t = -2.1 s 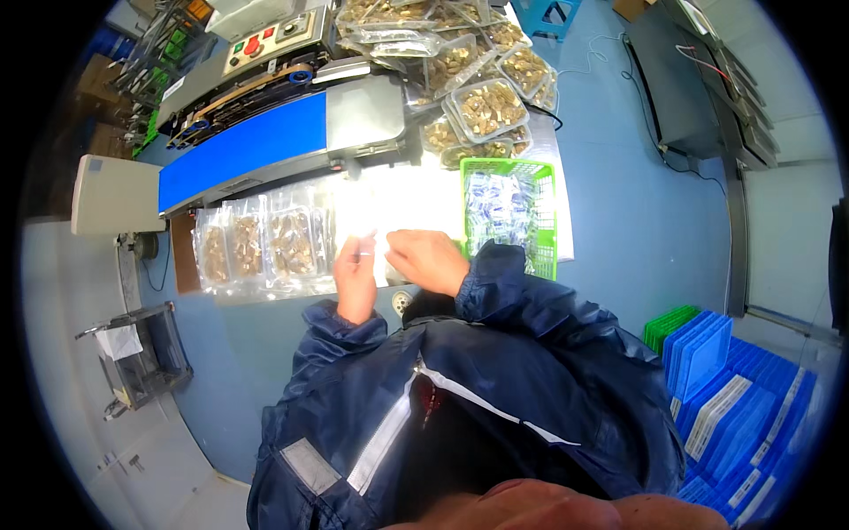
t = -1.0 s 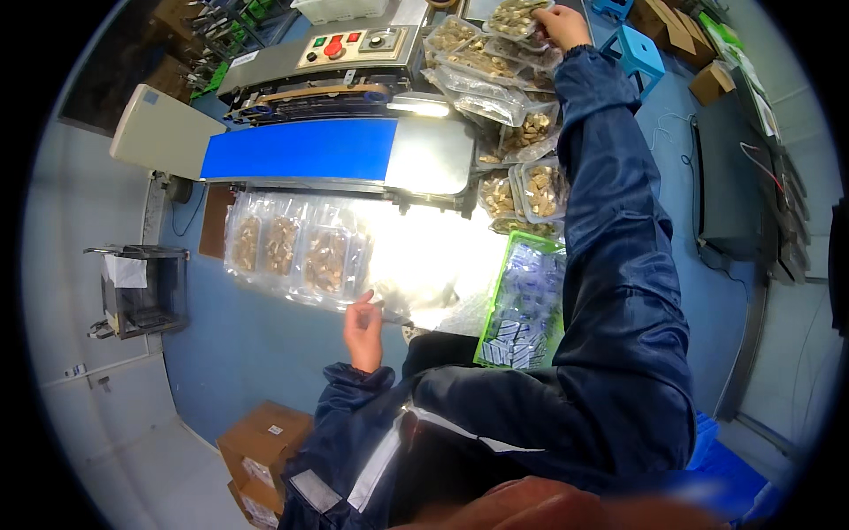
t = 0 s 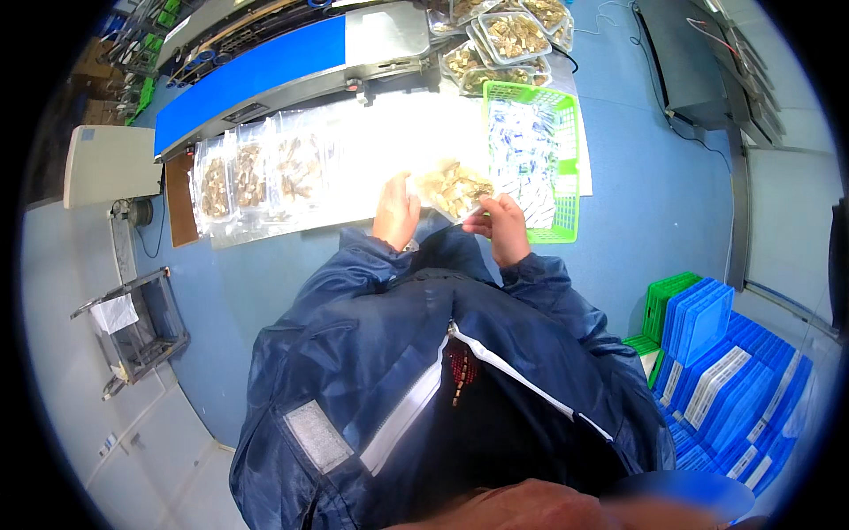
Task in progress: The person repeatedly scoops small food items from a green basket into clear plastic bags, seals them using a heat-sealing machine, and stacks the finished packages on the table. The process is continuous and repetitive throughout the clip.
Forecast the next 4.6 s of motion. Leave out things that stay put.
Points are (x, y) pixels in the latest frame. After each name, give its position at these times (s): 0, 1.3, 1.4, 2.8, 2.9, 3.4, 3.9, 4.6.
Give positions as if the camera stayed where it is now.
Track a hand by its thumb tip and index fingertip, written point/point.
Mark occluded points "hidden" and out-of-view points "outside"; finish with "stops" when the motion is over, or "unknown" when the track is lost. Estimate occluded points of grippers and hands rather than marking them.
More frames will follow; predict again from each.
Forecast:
clear tray of dried slices: (451, 188) (382, 199) (383, 198) (388, 200) (392, 210) (360, 203) (268, 172) (261, 166)
clear plastic bag: (418, 159) (392, 197) (393, 196) (401, 200) (405, 207) (367, 193) (268, 165) (262, 160)
clear plastic bag: hidden hidden hidden hidden hidden hidden (403, 152) (420, 143)
small white desiccant sachet: hidden hidden hidden (488, 147) (455, 164) hidden hidden hidden
left hand: (410, 194)/(403, 171) (347, 190)/(349, 184) (349, 187)/(350, 181) (347, 203)/(353, 194) (347, 207)/(360, 195) (317, 223)/(333, 204) (259, 208)/(257, 211) (396, 168)/(384, 148)
right hand: (485, 197)/(484, 205) (512, 191)/(521, 181) (507, 193)/(517, 181) (491, 157)/(488, 150) (468, 168)/(462, 156) (409, 142)/(412, 141) (425, 120)/(432, 109) (443, 117)/(447, 118)

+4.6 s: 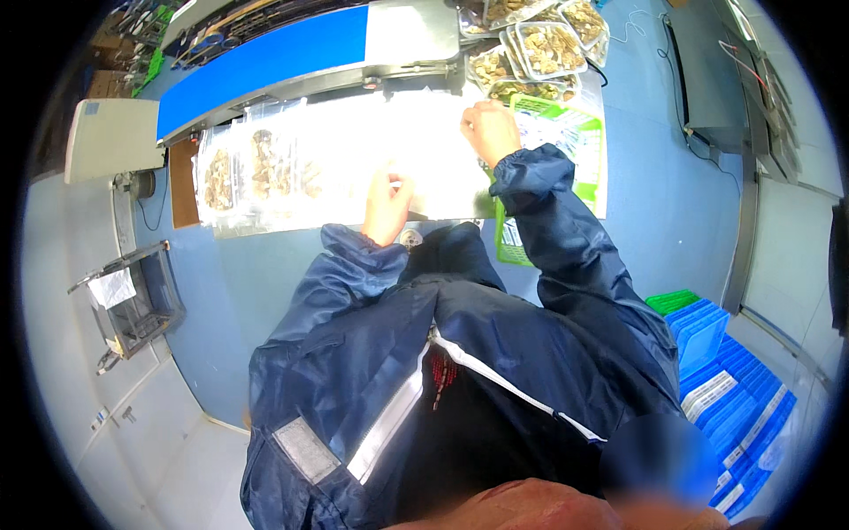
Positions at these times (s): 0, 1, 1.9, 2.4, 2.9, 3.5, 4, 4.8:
clear tray of dried slices: hidden hidden (415, 119) (461, 194) (461, 204) (464, 193) (463, 183) (449, 151)
clear plastic bag: (438, 152) (417, 168) (408, 188) (423, 163) (433, 166) (446, 158) (452, 154) (452, 152)
left hand: (412, 179)/(399, 156) (378, 196)/(382, 175) (385, 181)/(381, 177) (409, 185)/(406, 178) (425, 197)/(426, 186) (435, 177)/(428, 155) (430, 170)/(431, 146) (502, 206)/(504, 191)
right hand: (465, 127)/(469, 127) outside (493, 90)/(488, 102) (514, 196)/(507, 203) (488, 213)/(485, 218) (492, 202)/(485, 201) (497, 198)/(494, 202) (486, 187)/(486, 182)

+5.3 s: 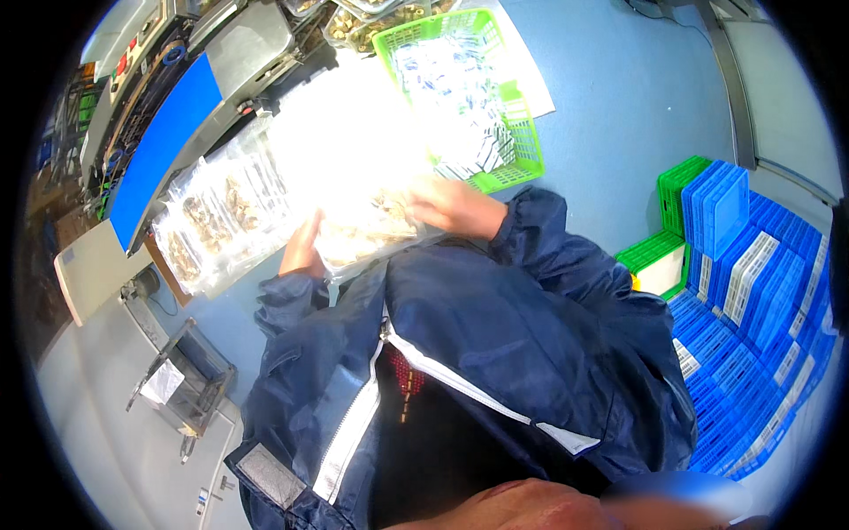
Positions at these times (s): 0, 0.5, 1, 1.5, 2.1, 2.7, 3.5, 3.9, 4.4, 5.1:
clear tray of dried slices: (365, 232) (343, 224) (328, 216) (323, 220) (314, 227) (193, 230) (183, 233) stops
clear plastic bag: (371, 229) (356, 219) (341, 210) (337, 212) (330, 212) (196, 221) (180, 228) stops
clear plastic bag: hidden hidden hidden hidden hidden (331, 136) (339, 169) (307, 167) (301, 157) (307, 154)
small white desiccant sachet: hidden hidden hidden (414, 83) (294, 221) hidden hidden hidden hidden hidden
left hand: (326, 231)/(321, 215) (292, 217)/(303, 209) (285, 213)/(295, 204) (282, 227)/(297, 210) (275, 261)/(287, 227) (205, 260)/(208, 257) (276, 174)/(266, 166) (283, 191)/(285, 189) (282, 211)/(274, 204) (292, 188)/(283, 189)
right hand: (418, 210)/(414, 199) (476, 152)/(486, 142) (447, 112)/(450, 106) (412, 100)/(417, 93) (295, 218)/(293, 205) (345, 103)/(340, 79) (341, 154)/(343, 149) (298, 180)/(316, 175) (208, 11)/outside unknown

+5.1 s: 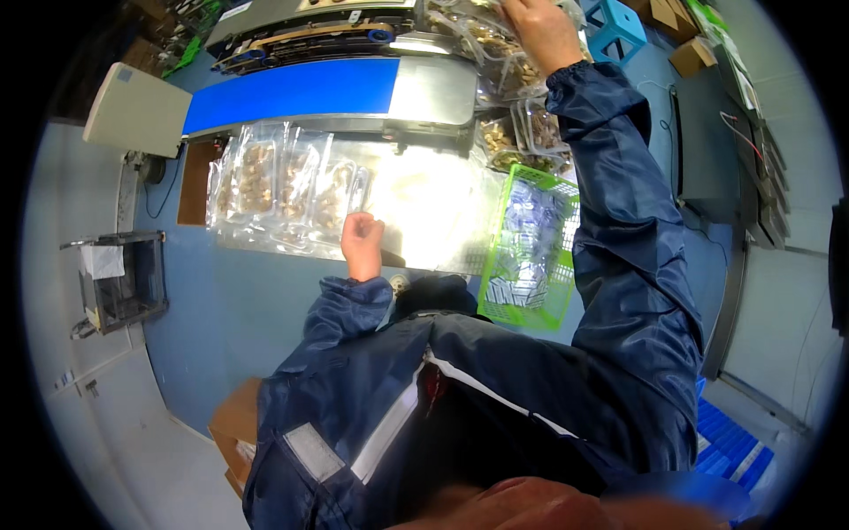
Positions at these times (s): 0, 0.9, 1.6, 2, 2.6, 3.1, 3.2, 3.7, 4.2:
clear tray of dried slices: (494, 26) (411, 292) (456, 275) (459, 261) (447, 247) (386, 258) (386, 259) (396, 260) (402, 261)
clear plastic bag: (401, 205) (410, 212) (432, 228) (440, 233) (445, 235) (394, 257) (393, 259) (404, 259) (410, 260)
left hand: (379, 225)/(372, 220) (388, 229)/(386, 226) (424, 265)/(419, 260) (440, 265)/(441, 262) (449, 269)/(452, 240) (351, 245)/(357, 241) (353, 249)/(359, 245) (362, 251)/(367, 248) (365, 252)/(371, 249)
right hand: (508, 6)/outside (473, 261)/(466, 269) (493, 273)/(486, 276) (491, 263)/(487, 266) (474, 263)/(475, 266) (521, 264)/(528, 260) (516, 270)/(525, 264) (532, 268)/(534, 256) (542, 262)/(540, 257)

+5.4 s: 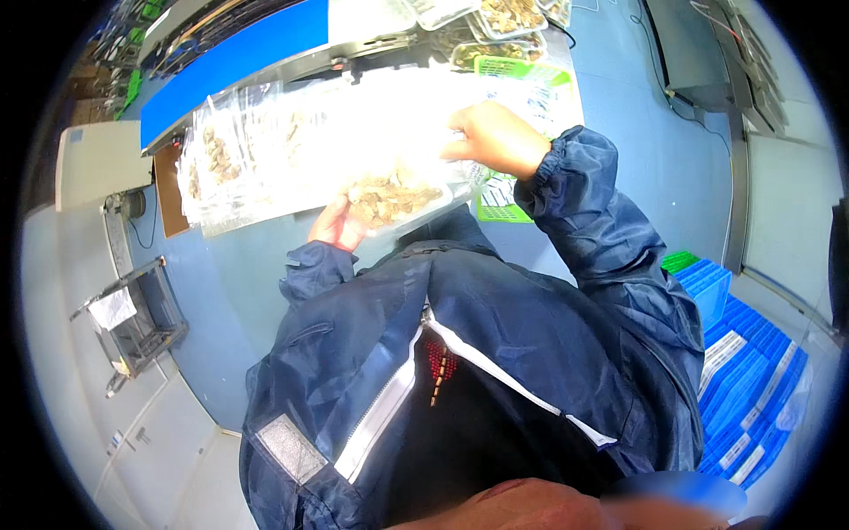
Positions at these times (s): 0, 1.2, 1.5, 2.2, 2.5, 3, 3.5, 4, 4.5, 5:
clear tray of dried slices: (394, 199) (270, 146) (268, 133) stops
clear tray of dried slices: (444, 9) (444, 9) (444, 9) (444, 9) (444, 9) (444, 9) (444, 9) outside outside (409, 183)
clear plastic bag: (405, 193) (270, 140) (267, 127) stops
clear plastic bag: hidden (387, 130) (382, 132) (403, 145) (410, 135) (411, 126) (414, 128) (357, 128) (362, 133) (369, 133)
left hand: (339, 196)/(361, 174) (280, 180)/(281, 175) (284, 184)/(284, 180) (368, 185)/(364, 185) (367, 188)/(367, 189) (395, 177)/(387, 165) (402, 130)/(399, 104) (314, 141)/(310, 132) (324, 155)/(321, 144) (344, 153)/(338, 146)
right hand: (445, 142)/(454, 131) (418, 111)/(418, 82) (399, 120)/(391, 97) (423, 119)/(414, 110) (436, 93)/(434, 84) (435, 83)/(435, 75) (433, 96)/(448, 105) (462, 20)/(454, 22) (434, 9)/(437, 10) (459, 156)/(448, 154)

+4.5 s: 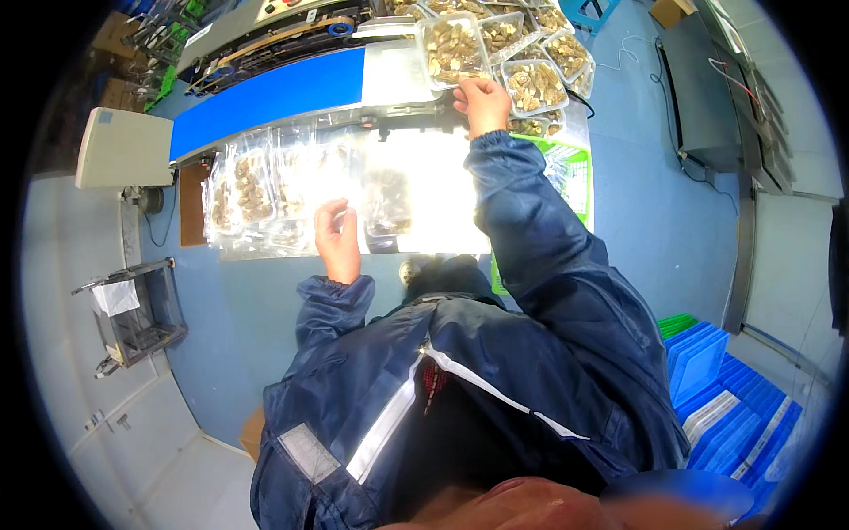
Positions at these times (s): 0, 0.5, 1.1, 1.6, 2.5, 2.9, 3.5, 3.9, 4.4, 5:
clear tray of dried slices: (454, 50) (423, 259) (426, 245) (401, 211) (401, 176) (395, 176) (392, 195) (395, 211) (404, 242) (348, 208)
clear plastic bag: (385, 196) (391, 199) (407, 204) (403, 199) (401, 167) (398, 167) (392, 187) (399, 204) (414, 229) (352, 199)
small white desiccant sachet: hidden hidden hidden hidden hidden hidden (551, 164) (540, 162) (429, 211) hidden
left hand: (348, 215)/(345, 205) (366, 217)/(361, 209) (388, 244)/(386, 227) (423, 238)/(422, 232) (362, 179)/(374, 169) (352, 186)/(364, 177) (352, 203)/(360, 195) (356, 215)/(368, 205) (361, 259)/(375, 249) (335, 241)/(331, 233)
right hand: (463, 80)/(466, 81) (471, 235)/(462, 231) (471, 256)/(475, 247) (447, 247)/(450, 225) (513, 256)/(520, 248) (517, 242)/(514, 230) (542, 168)/(551, 173) (543, 172)/(547, 174) (438, 211)/(434, 196) (458, 163)/(458, 150)

